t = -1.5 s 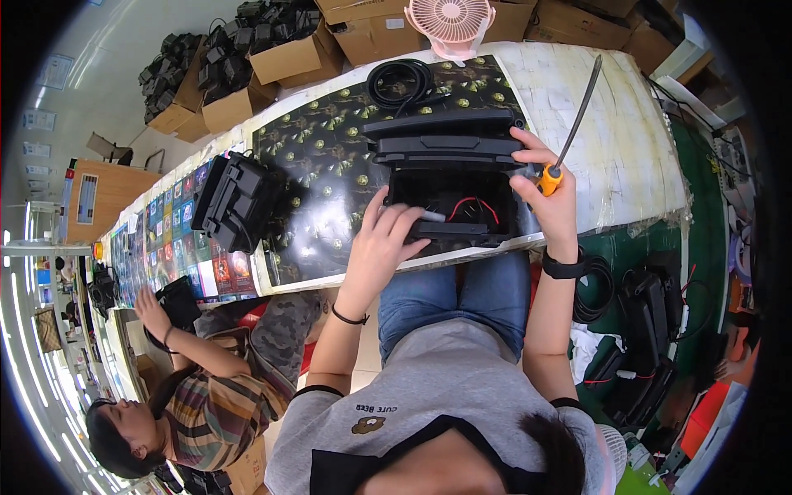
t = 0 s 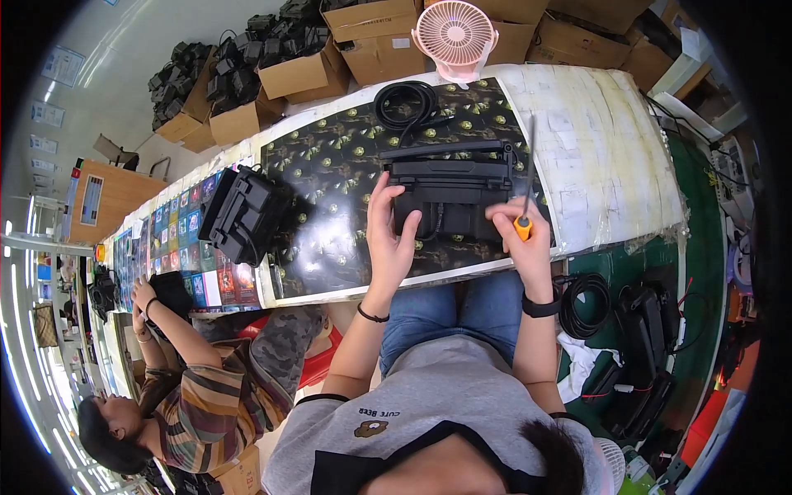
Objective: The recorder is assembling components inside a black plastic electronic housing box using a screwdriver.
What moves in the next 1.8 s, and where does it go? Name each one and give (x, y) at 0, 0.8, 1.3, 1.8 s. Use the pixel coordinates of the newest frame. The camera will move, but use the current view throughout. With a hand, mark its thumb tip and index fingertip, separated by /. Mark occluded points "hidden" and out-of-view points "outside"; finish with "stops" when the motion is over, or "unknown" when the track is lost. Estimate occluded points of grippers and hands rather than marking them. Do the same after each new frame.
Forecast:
orange-handled screwdriver: (528, 188) (539, 167) (519, 153) (534, 153)
left hand: (418, 213)/(404, 186) (427, 164)/(422, 151) (448, 177)/(447, 137) (452, 172)/(446, 133)
right hand: (492, 217)/(496, 198) (494, 200)/(503, 192) (503, 182)/(509, 180) (502, 191)/(512, 183)

